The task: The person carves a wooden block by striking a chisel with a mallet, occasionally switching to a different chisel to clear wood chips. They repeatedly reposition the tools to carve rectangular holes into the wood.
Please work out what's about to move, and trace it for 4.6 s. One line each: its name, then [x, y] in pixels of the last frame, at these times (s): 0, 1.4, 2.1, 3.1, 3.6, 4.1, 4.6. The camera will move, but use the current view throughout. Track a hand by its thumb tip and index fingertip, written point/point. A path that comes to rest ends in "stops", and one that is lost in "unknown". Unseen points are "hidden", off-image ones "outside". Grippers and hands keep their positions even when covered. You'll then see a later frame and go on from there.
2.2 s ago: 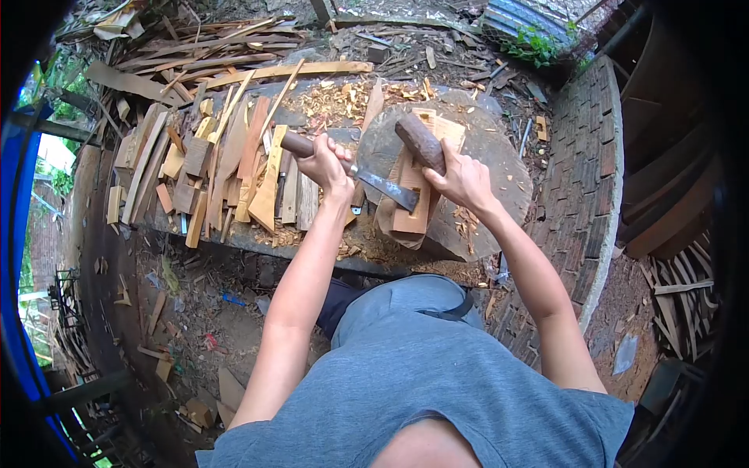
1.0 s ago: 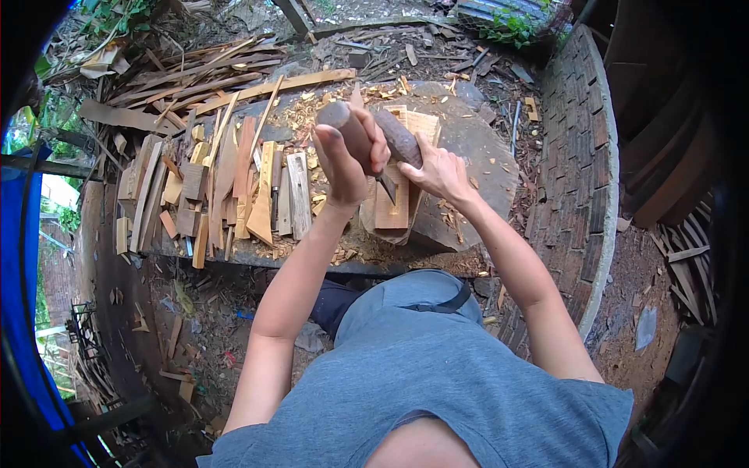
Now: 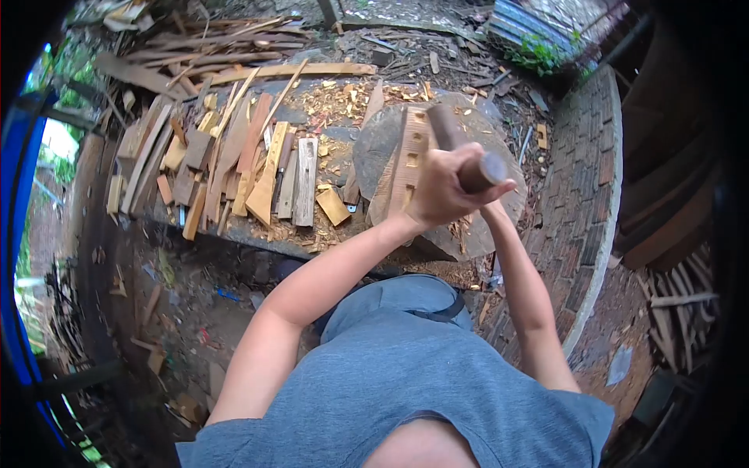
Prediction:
wooden-handled chisel: [468, 177] [460, 181] [381, 146] [429, 166] [462, 196] [423, 131] [341, 141]
dark wooden mallet: [447, 131] [568, 220] [467, 194] [564, 155] [546, 208] [547, 198] [462, 177]
left hand: [511, 187]/[488, 174] [493, 177]/[483, 164] [413, 135]/[404, 149] [457, 159]/[451, 161] [509, 195]/[501, 185] [449, 128]/[444, 125] [369, 146]/[360, 149]
right hand: [452, 165]/[454, 152] [544, 243]/[559, 208] [455, 211]/[472, 195] [526, 193]/[531, 158] [535, 242]/[560, 202] [533, 216]/[545, 193] [455, 195]/[468, 175]

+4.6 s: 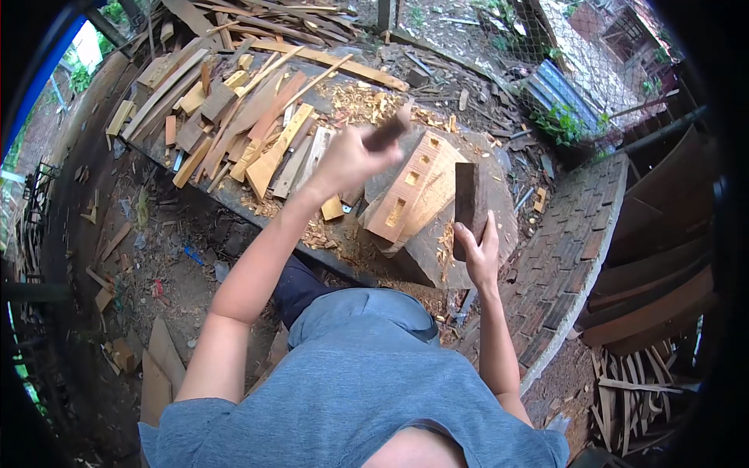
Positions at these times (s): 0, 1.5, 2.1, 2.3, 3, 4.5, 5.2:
wooden-handled chisel: [374, 140] [396, 118] [399, 120] [396, 117] [409, 116] [368, 140] [400, 130]
dark wooden mallet: [469, 211] [453, 188] [452, 188] [451, 189] [455, 188] [450, 168] [451, 165]
left hand: [401, 154]/[389, 154] [426, 131]/[408, 105] [420, 76]/[399, 80] [413, 74]/[392, 75] [439, 95]/[414, 79] [357, 91]/[335, 93] [424, 96]/[411, 108]
right hand: [459, 225]/[474, 211] [445, 203]/[466, 202] [441, 206]/[470, 194] [441, 207]/[470, 195] [445, 205]/[465, 195] [446, 193]/[473, 175] [444, 191]/[473, 174]

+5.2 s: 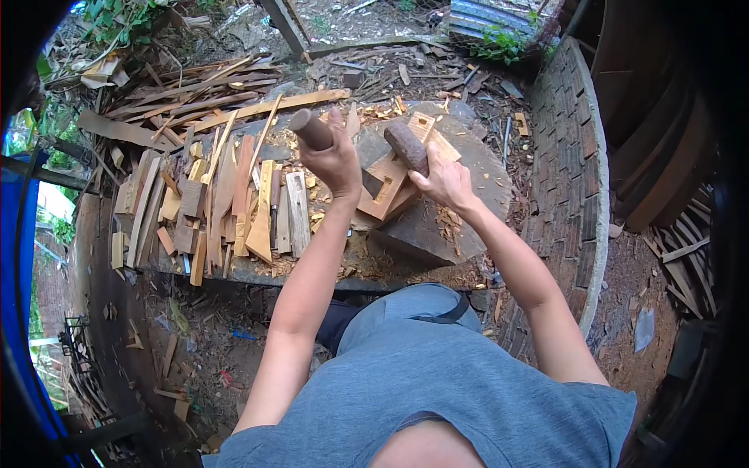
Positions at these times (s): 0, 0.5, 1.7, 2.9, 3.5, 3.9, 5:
wooden-handled chisel: [334, 152] [356, 137] [338, 142] [337, 143] [343, 143] [358, 136] [343, 150]
dark wooden mallet: [407, 149] [358, 49] [408, 160] [406, 159] [406, 158] [417, 109] [403, 124]
left hand: [335, 111]/[333, 127] [379, 123]/[355, 116] [341, 102]/[330, 111] [350, 114]/[341, 118] [355, 117]/[345, 130] [376, 113]/[360, 119] [347, 113]/[332, 121]
right hand: [413, 176]/[433, 145] [396, 112]/[405, 66] [415, 186]/[431, 154] [408, 186]/[432, 156] [408, 187]/[433, 157] [416, 126]/[425, 113] [414, 149]/[427, 132]

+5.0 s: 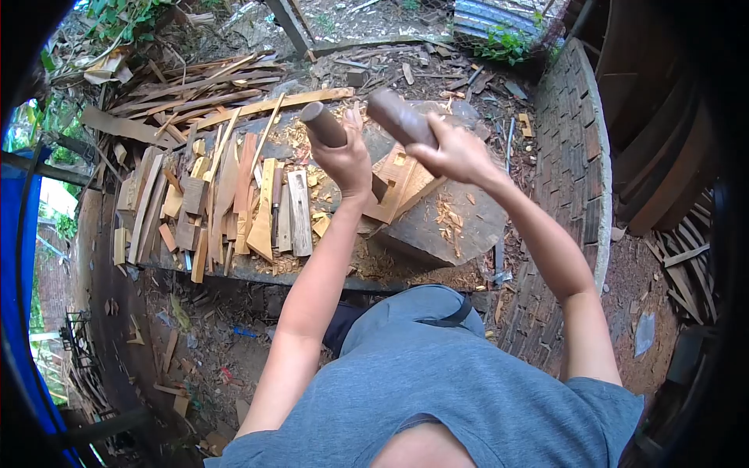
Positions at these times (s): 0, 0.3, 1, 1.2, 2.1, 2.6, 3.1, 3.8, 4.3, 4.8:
wooden-handled chisel: [343, 150] [337, 148] [329, 144] [365, 148] [392, 139] [375, 148] [383, 151] [414, 165] [303, 122] [315, 203]
dark wooden mallet: [404, 124] [407, 162] [408, 157] [411, 168] [410, 173] [410, 170] [418, 195] [442, 175] [441, 234] [428, 234]
left hand: [348, 113]/[333, 121] [329, 107]/[320, 118] [324, 103]/[319, 121] [388, 118]/[379, 124] [420, 128]/[407, 142] [390, 123]/[384, 140] [409, 142]/[400, 156] [454, 176]/[451, 170] [308, 83]/[301, 99] [312, 178]/[308, 175]
right hand: [414, 150]/[428, 132] [417, 189]/[432, 155] [407, 186]/[433, 162] [403, 185]/[425, 173] [400, 195]/[428, 175] [404, 196]/[430, 173] [406, 187]/[430, 169] [421, 212]/[490, 204] [422, 243]/[460, 242] [377, 211]/[408, 209]

